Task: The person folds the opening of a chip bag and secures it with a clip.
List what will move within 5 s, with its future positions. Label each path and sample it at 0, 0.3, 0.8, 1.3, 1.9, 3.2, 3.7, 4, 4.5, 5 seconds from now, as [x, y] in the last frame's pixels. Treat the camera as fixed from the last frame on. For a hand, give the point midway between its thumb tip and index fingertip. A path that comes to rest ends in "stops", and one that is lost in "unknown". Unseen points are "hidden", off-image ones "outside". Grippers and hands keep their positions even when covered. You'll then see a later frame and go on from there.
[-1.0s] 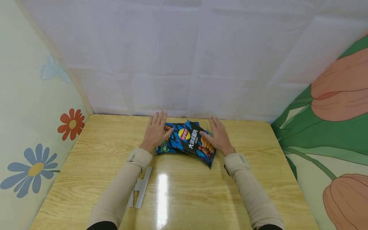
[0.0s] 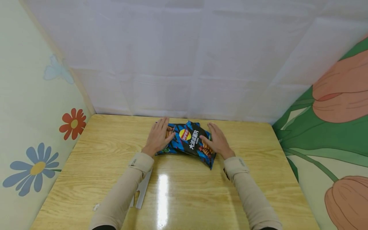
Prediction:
blue and black Lay's chip bag: [193, 142] [193, 142] [193, 142] [193, 142] [192, 142] [193, 143] [194, 145] [194, 146] [194, 148] [193, 151]
left hand: [177, 125] [177, 126] [179, 128] [180, 130] [182, 132] [183, 133] [184, 133] [185, 134] stops
right hand: [210, 130] [210, 131] [208, 132] [207, 133] [207, 134] [209, 135] [210, 137] [211, 138] [212, 141] [213, 142]

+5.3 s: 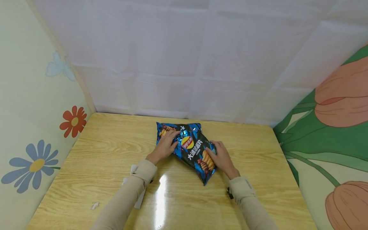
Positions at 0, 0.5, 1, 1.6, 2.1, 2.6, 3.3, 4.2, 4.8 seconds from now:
blue and black Lay's chip bag: [194, 152] [193, 155] [192, 158] [191, 161] [190, 164] [188, 167] [187, 171] [186, 177] [186, 178]
left hand: [185, 137] [184, 138] [184, 139] [184, 139] [184, 140] [184, 140] [186, 144] [189, 149] [190, 151]
right hand: [214, 145] [214, 148] [214, 153] [213, 157] [212, 161] [211, 165] [210, 170] [209, 171] [207, 165]

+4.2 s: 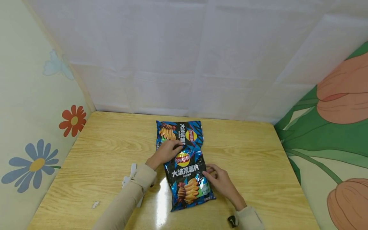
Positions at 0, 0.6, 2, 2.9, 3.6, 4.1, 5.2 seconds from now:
left hand: [189, 147] [190, 149] [189, 151] [186, 153] stops
right hand: [209, 170] [207, 164] [206, 164] [206, 166] [204, 166] [204, 167] [201, 163]

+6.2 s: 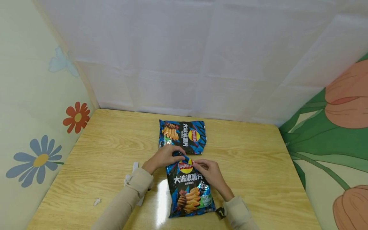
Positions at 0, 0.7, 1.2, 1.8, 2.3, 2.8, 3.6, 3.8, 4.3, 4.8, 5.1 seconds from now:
left hand: [191, 158] [190, 157] [188, 157] [180, 154] [171, 155] [168, 157] [159, 162] [158, 163] [153, 168] [149, 172] [148, 174]

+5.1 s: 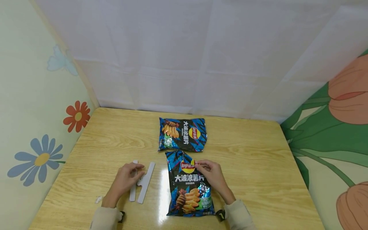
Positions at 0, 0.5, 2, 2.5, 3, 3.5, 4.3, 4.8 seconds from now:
long white bag clip: [146, 183] [146, 183] [147, 182] [147, 181] [149, 176] [148, 172] [148, 164] [151, 159]
left hand: [149, 172] [148, 176] [152, 175] [153, 173] [154, 169] [153, 167] [152, 159] [155, 154]

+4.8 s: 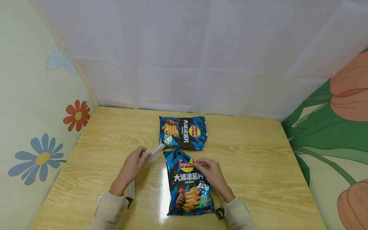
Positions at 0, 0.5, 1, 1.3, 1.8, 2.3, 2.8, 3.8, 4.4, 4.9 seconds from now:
long white bag clip: [151, 158] [155, 154] [159, 151] [161, 151] [166, 151] [167, 151] [169, 150] [175, 158] stops
left hand: [154, 153] [159, 150] [163, 149] [165, 150] [171, 149] [175, 149] [177, 149] [185, 155] stops

